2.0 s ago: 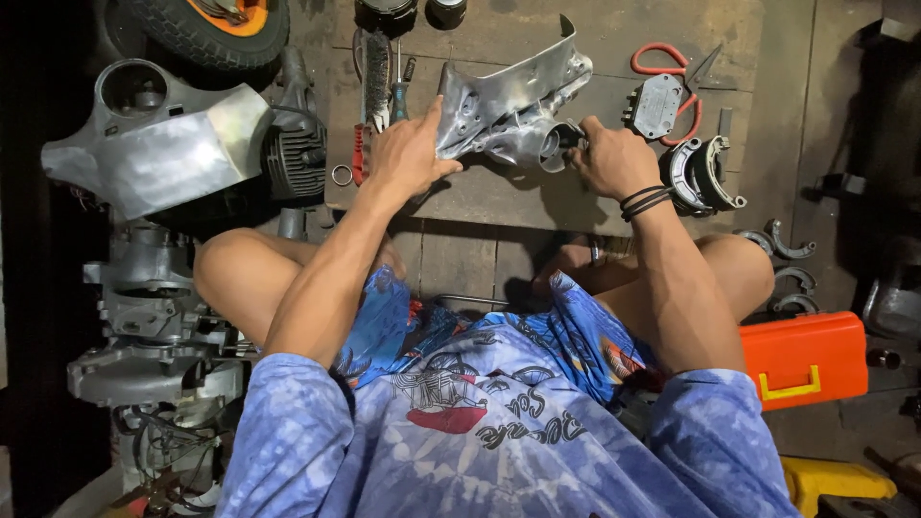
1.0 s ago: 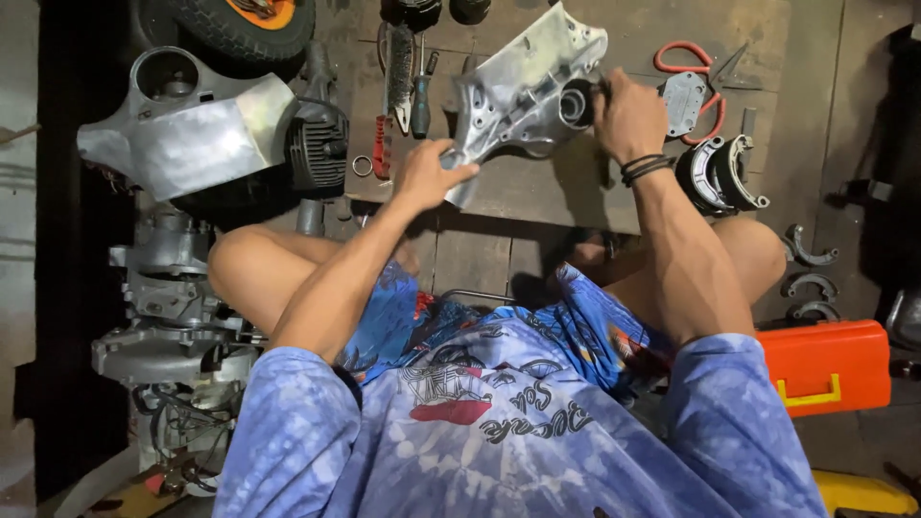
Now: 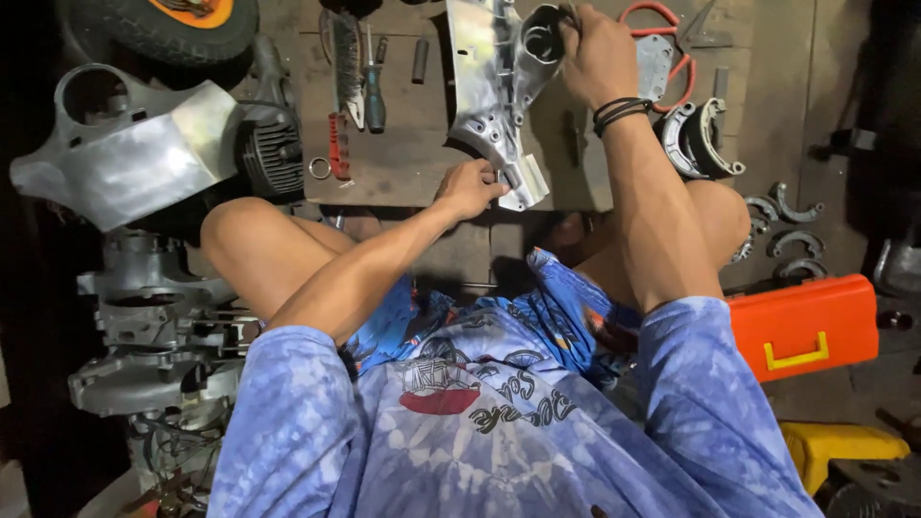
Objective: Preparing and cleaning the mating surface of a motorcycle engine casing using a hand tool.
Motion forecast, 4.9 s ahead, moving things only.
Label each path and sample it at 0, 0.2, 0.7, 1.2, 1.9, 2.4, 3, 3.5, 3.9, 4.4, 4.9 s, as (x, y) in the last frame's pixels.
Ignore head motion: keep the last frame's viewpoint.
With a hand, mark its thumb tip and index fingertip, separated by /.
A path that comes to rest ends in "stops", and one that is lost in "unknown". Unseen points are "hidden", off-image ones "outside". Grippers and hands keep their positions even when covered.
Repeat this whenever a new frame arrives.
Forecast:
thin metal file with dark handle: (566, 13) (558, 64) (544, 164) (541, 158) (550, 139) (555, 143) (558, 132) (553, 163) (540, 160) stops
left hand: (503, 192)/(491, 176) (515, 184)/(506, 174) (498, 150)/(486, 150) (481, 100)/(463, 85) (489, 114)/(478, 89) (509, 96)/(510, 98) (500, 93)/(504, 92) (489, 102)/(459, 80) stops
right hand: (568, 27)/(575, 27) (581, 27)/(595, 24) (547, 163)/(566, 152) (557, 162)/(564, 157) (571, 154)/(555, 136) (574, 171)/(552, 128) (580, 157)/(565, 127) (570, 177)/(568, 161) (561, 174)/(563, 173) (555, 176)/(555, 164) (553, 176)/(558, 164)

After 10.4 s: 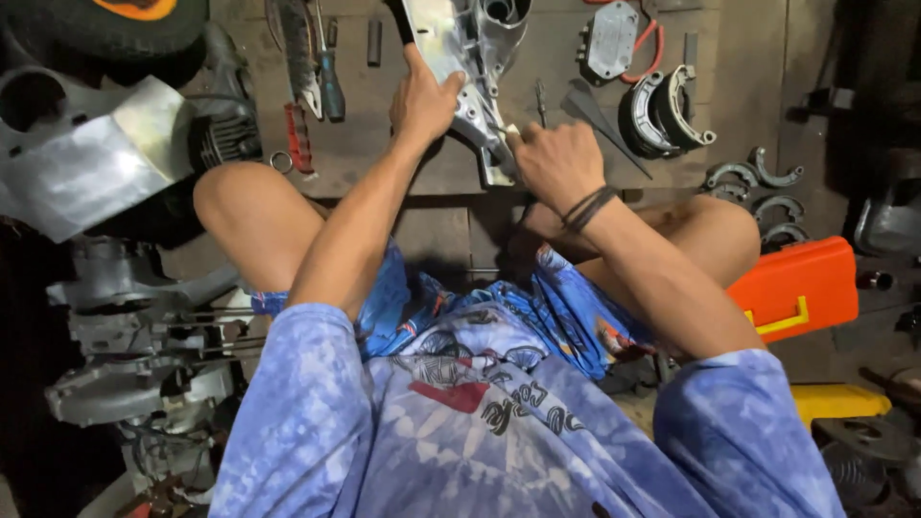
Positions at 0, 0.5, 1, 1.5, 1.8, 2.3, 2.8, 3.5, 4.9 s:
right hand: (526, 146)/(531, 145) (535, 151)/(529, 146) (532, 155)/(534, 148) (533, 183)/(539, 154) (535, 155)/(539, 147) (539, 162)/(535, 147) stops

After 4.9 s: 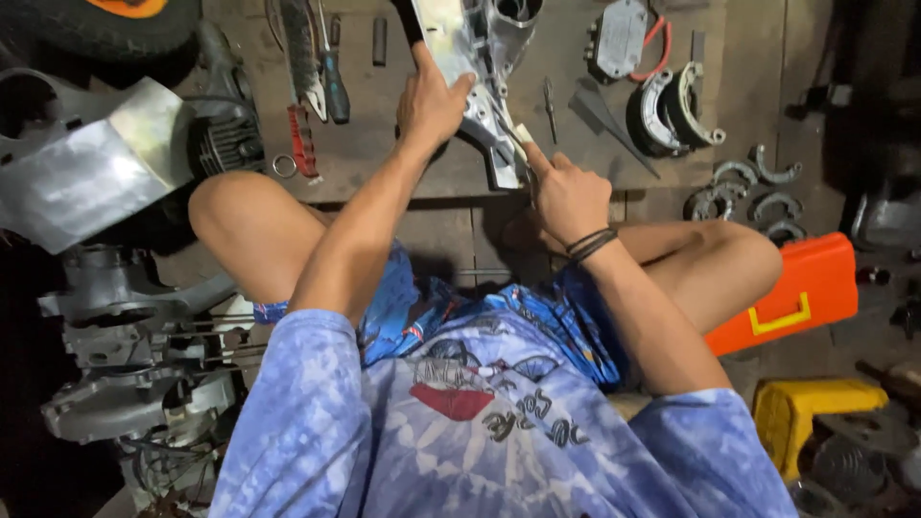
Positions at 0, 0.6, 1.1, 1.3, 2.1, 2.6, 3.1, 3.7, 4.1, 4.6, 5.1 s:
polished aluminium casing with round socket: (479, 59) (478, 60) (475, 61) (477, 62) (484, 60) (489, 59) (486, 57) (494, 59) stops
thin metal file with dark handle: (518, 141) (519, 145) (515, 146) (512, 141) (519, 140) (520, 137) (514, 127) (487, 123) (486, 124) (485, 133) (485, 124)
left hand: (464, 76)/(428, 51) (463, 78)/(431, 56) (461, 79)/(427, 58) (462, 81)/(428, 61) (469, 78)/(435, 57) (470, 72)/(443, 46) (457, 52)/outside (466, 102)/(476, 12) (462, 117)/(489, 6) (463, 114)/(487, 12) (458, 112)/(492, 15)
right hand: (541, 175)/(533, 142) (548, 174)/(530, 144) (536, 201)/(523, 144) (529, 165)/(529, 146) (543, 163)/(538, 145) (546, 161)/(539, 140) (531, 140)/(542, 123) (526, 129)/(501, 114) (521, 134)/(509, 118) stops

